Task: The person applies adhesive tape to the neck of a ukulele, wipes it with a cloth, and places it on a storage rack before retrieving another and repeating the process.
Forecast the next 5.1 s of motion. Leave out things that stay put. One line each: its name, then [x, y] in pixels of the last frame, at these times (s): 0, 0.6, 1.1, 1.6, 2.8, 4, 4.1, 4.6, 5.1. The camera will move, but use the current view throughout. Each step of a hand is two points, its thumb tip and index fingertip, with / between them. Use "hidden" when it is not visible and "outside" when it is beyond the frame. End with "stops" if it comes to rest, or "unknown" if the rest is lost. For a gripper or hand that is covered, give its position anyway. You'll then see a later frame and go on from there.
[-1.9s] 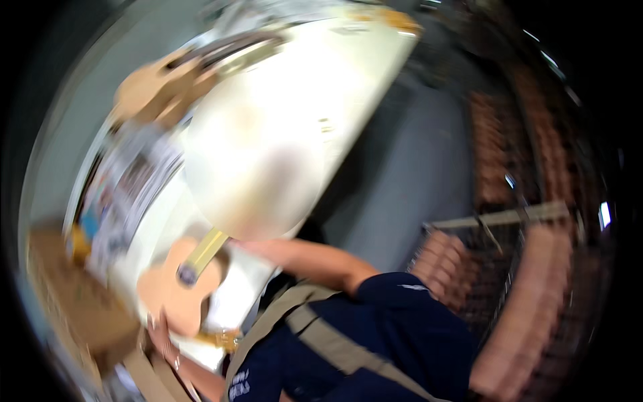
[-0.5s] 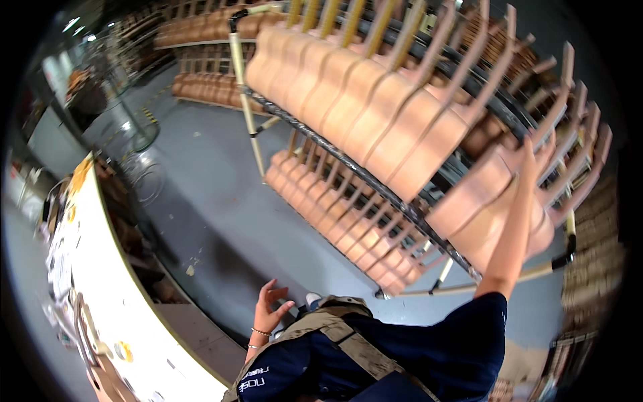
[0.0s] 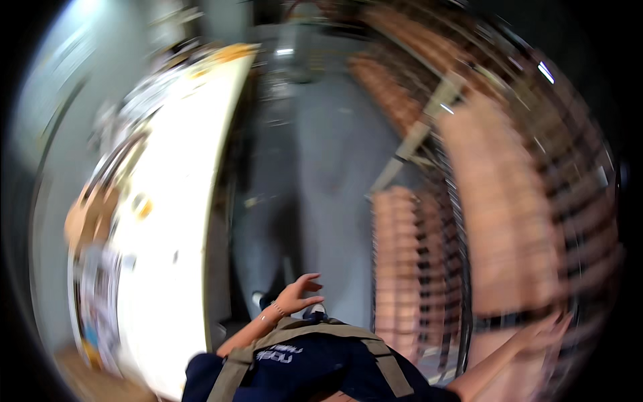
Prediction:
wooden ukulele: [84, 201] [84, 201] [99, 189] [97, 243] [157, 327] stops
wide yellow tape roll: [142, 207] [142, 207] [142, 207] [142, 207] [156, 230] [200, 195] [200, 195] [201, 197] [198, 203]
left hand: [323, 301]/[318, 276] [213, 279]/[203, 270] [192, 277]/[181, 278] [126, 304]/[122, 302] [173, 288]/[174, 289] [166, 326]/[163, 338] [166, 326]/[163, 338] [176, 322]/[156, 326] [182, 304]/[160, 309]
right hand: [559, 311]/[570, 314] [191, 224]/[182, 219] [140, 155]/[126, 148] [161, 209]/[145, 208] [159, 237]/[155, 223] [195, 211]/[192, 179] [195, 211]/[192, 179] [197, 212]/[193, 183] [192, 217]/[191, 188]

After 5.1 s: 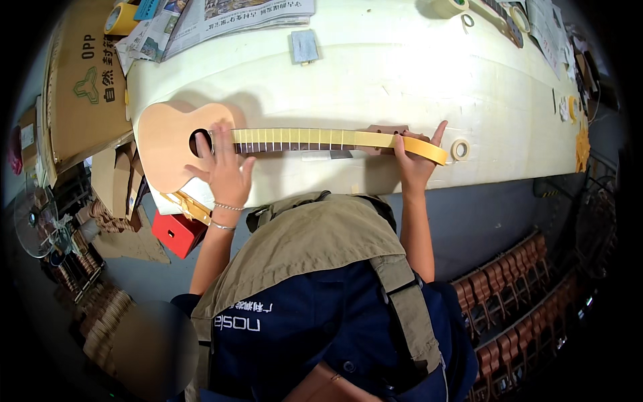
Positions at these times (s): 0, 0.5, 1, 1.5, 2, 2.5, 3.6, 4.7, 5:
wide yellow tape roll: [422, 150] [421, 124] [420, 124] [428, 147] [394, 143] [427, 120] [417, 125] [416, 127] [371, 170]
small blade with white handle: [330, 155] [330, 153] [343, 134] [343, 134] [335, 158] [335, 158] [335, 158] [344, 132] [343, 124]
left hand: [261, 156]/[235, 126] [327, 164]/[326, 155] [346, 132]/[336, 111] [339, 145]/[340, 121] [322, 145]/[316, 147] [219, 136]/[215, 133] [252, 157]/[218, 131] [348, 129]/[338, 108] [341, 130]/[337, 109]
right hand: [400, 136]/[443, 123] [392, 110]/[409, 95] [388, 111]/[400, 94] [386, 141]/[410, 115] [424, 145]/[424, 108] [397, 114]/[440, 87] [390, 115]/[441, 98] [380, 116]/[402, 95] [351, 170]/[347, 156]

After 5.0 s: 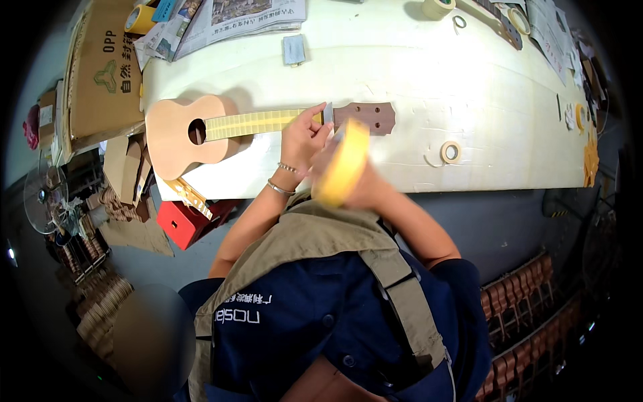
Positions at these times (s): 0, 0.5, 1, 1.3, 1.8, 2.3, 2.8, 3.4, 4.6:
wide yellow tape roll: [344, 163] [406, 64] stops
small blade with white handle: [329, 123] [318, 158] stops
colorful newspaper piece: [169, 29] [169, 29] [174, 15] [168, 23] [218, 134] [190, 144] [212, 125] [207, 133] [197, 132]
left hand: [326, 128]/[323, 107] [320, 127]/[314, 85] [181, 39]/[176, 34] [207, 52]/[200, 53] [248, 164]/[220, 133] [192, 144]/[183, 130] [214, 119]/[204, 86] [209, 127]/[199, 93] [273, 125]/[278, 104]
right hand: [328, 164]/[323, 150] [355, 106]/[353, 86] [362, 112]/[356, 100] [329, 90]/[321, 65] [265, 121]/[253, 123] [281, 100]/[276, 91] [292, 99]/[289, 96] [293, 98]/[290, 95] [369, 159]/[369, 162]

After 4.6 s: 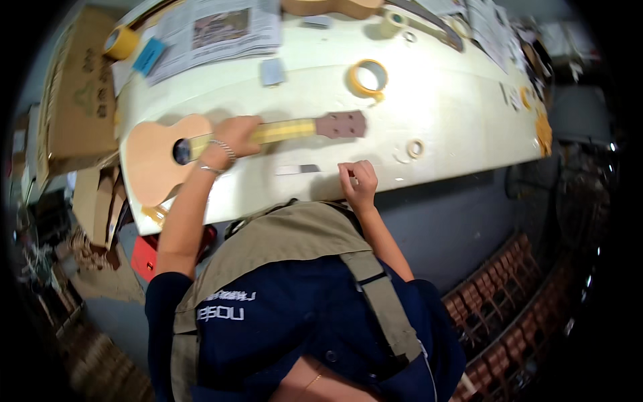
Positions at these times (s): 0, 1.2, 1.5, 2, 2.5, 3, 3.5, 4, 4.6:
wooden ukulele: [188, 150] [334, 138] stops
thin white tape roll: [415, 149] [367, 190] [368, 183] [373, 193] [465, 174] [462, 174] [459, 175] [456, 173] [452, 172]
left hand: [256, 142]/[260, 123] [284, 167]/[299, 174] [297, 180]/[303, 178] [292, 188]/[290, 185] [213, 161]/[215, 163] [212, 162]/[211, 162] [215, 174]/[216, 157] [259, 171]/[276, 156] [291, 168]/[300, 162]
right hand: [346, 165]/[347, 167] [351, 193]/[355, 176] [333, 186]/[352, 172] [349, 199]/[382, 173] [452, 169]/[477, 164] [450, 170]/[476, 165] [443, 166]/[472, 166] [439, 165]/[469, 163] [433, 162]/[465, 163]

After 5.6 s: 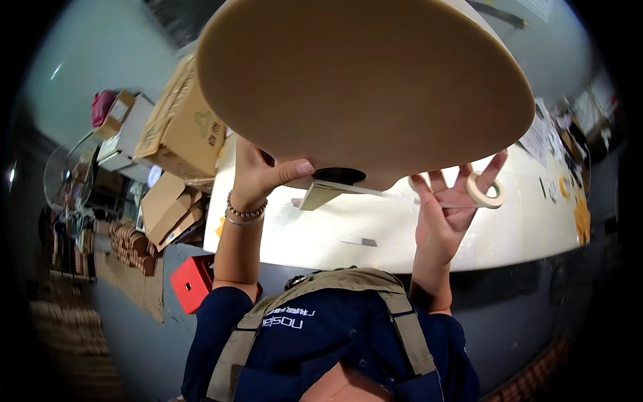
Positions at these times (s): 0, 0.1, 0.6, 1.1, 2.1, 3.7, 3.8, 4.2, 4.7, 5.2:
wooden ukulele: [344, 161] [313, 156] [271, 170] [277, 169] [277, 164] [309, 209] [309, 206] [310, 206] [310, 207] [306, 210]
thin white tape roll: [485, 190] [447, 178] [412, 168] [421, 161] [422, 145] [368, 231] [370, 233] [379, 229] [379, 230] [454, 234]
left hand: [312, 167]/[294, 116] [273, 165]/[215, 127] [266, 191]/[263, 186] [266, 192]/[261, 191] [276, 193]/[281, 192] [305, 236]/[304, 225] [305, 235]/[304, 224] [304, 232]/[304, 223] [298, 227]/[303, 225] [291, 229]/[298, 226]
right hand: [428, 191]/[498, 155] [395, 195]/[462, 140] [365, 197]/[422, 131] [373, 188]/[433, 124] [370, 164]/[435, 94] [341, 248]/[373, 208] [344, 243]/[375, 208] [366, 230]/[384, 208] [369, 233]/[386, 211] [444, 231]/[460, 218]

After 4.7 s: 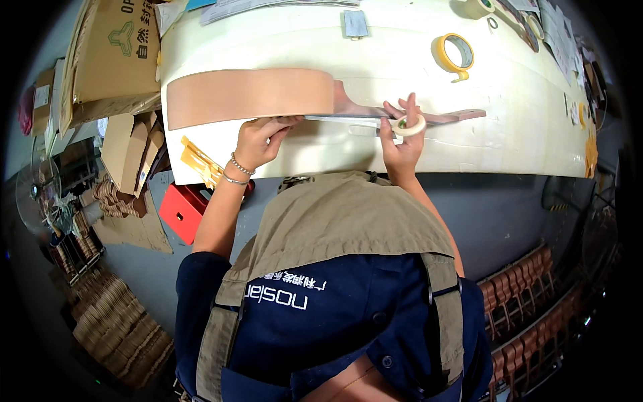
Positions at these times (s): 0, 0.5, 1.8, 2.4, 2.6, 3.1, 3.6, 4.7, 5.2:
wooden ukulele: [296, 94] [292, 98] [286, 105] [304, 104] [299, 98] [289, 97] [267, 113] [274, 124] [348, 397]
thin white tape roll: [408, 125] [487, 130] [483, 131] [481, 130] [480, 145] [494, 138] [489, 136] stops
left hand: [286, 127]/[293, 124] [275, 131]/[285, 125] [367, 146]/[396, 119] [427, 125]/[425, 119] [425, 122]/[424, 118] [372, 122]/[372, 104] [298, 128]/[298, 88] [191, 102]/[186, 82] [336, 280]/[383, 272]
right hand: [389, 125]/[414, 97] [474, 124]/[491, 111] [462, 125]/[483, 111] [458, 122]/[478, 109] [456, 131]/[478, 126] [478, 142]/[494, 133] [414, 121]/[416, 100] [392, 117]/[373, 103] outside

